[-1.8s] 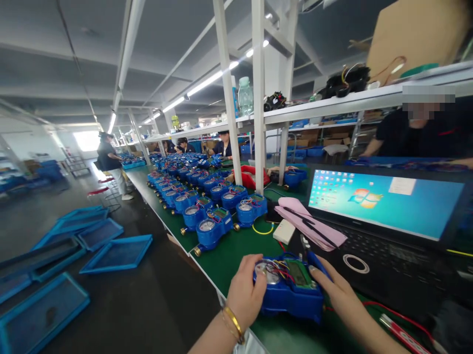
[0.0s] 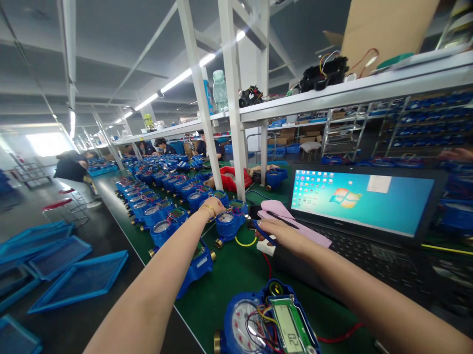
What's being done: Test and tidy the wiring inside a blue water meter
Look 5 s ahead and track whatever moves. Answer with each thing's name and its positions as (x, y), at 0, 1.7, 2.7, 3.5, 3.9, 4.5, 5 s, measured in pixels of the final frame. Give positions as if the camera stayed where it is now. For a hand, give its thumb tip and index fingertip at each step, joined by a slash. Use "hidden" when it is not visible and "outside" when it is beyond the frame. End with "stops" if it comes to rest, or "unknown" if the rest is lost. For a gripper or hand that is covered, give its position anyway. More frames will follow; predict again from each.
blue-handled cutting pliers: (262, 233) (238, 222) (244, 238) (201, 277) (191, 286) (185, 295) (187, 285)
right hand: (257, 224)/(255, 234) (237, 226)/(239, 217) (245, 232)/(244, 236) (208, 267)/(209, 262) (200, 273)/(201, 273) (194, 272)/(192, 285) (193, 260)/(191, 273)

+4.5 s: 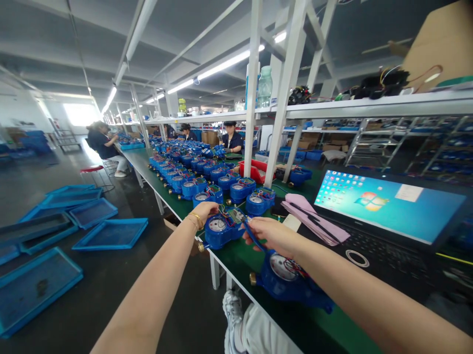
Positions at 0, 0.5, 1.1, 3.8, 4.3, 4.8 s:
blue water meter with lit display: (291, 278) (291, 278) (291, 278) hidden (285, 271) (269, 268)
blue-handled cutting pliers: (249, 228) (246, 225) (233, 216) outside stops
right hand: (247, 221)/(245, 229) (244, 215)/(241, 223) (232, 220)/(235, 216) (448, 346)/(424, 341) outside/(407, 337) (426, 340)/(401, 324)

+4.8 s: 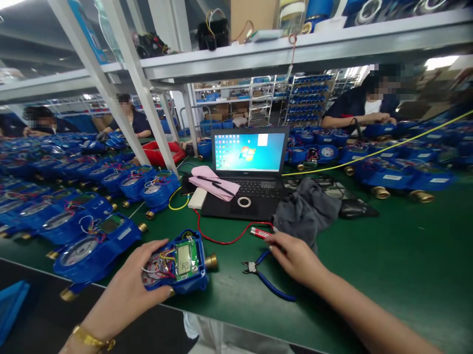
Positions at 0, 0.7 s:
blue water meter with lit display: (176, 265) (193, 266)
red test cable with probe: (231, 242) (229, 226)
left hand: (165, 280)/(164, 242) (183, 291)/(173, 248)
right hand: (272, 247)/(263, 243) (259, 226)/(259, 226)

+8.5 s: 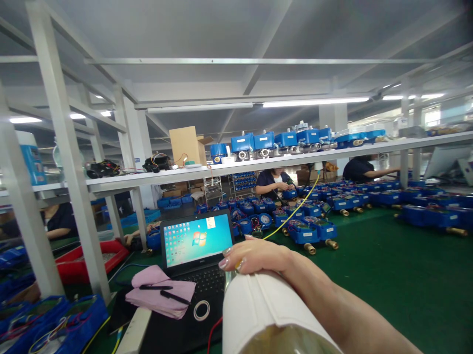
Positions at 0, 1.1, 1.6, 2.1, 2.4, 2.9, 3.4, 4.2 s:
glass bottle with white sleeve: (270, 317) (218, 134) (210, 144) (211, 164) (211, 164) (211, 164) hidden hidden
red test cable with probe: (214, 329) (214, 329) (214, 329) (214, 329) (214, 329) outside outside outside
right hand: outside/(228, 272) (209, 148)/(219, 142) (202, 156)/(218, 151) (208, 176)/(215, 166) outside (256, 316)/(256, 322) (232, 321)/(239, 322) outside

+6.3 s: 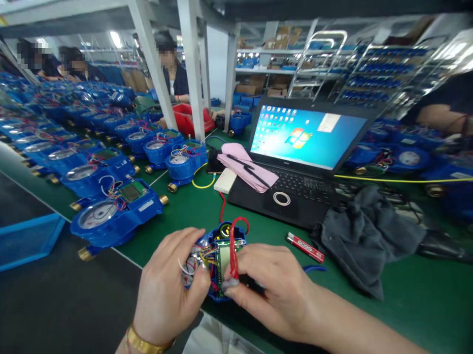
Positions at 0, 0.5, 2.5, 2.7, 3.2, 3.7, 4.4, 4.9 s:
blue water meter with lit display: (217, 264) (215, 261) (212, 252) (214, 258) (214, 262) (215, 262) (221, 269) (216, 269)
red test cable with probe: (234, 244) (229, 243) (229, 235) (227, 241) (228, 242) (228, 242) (253, 220) (272, 228)
right hand: (229, 286)/(231, 288) (228, 282)/(233, 292) (228, 286)/(235, 285) (229, 286)/(232, 288) (229, 286)/(236, 290) (228, 286)/(239, 293) (243, 256)/(243, 255) (309, 308)/(304, 284)

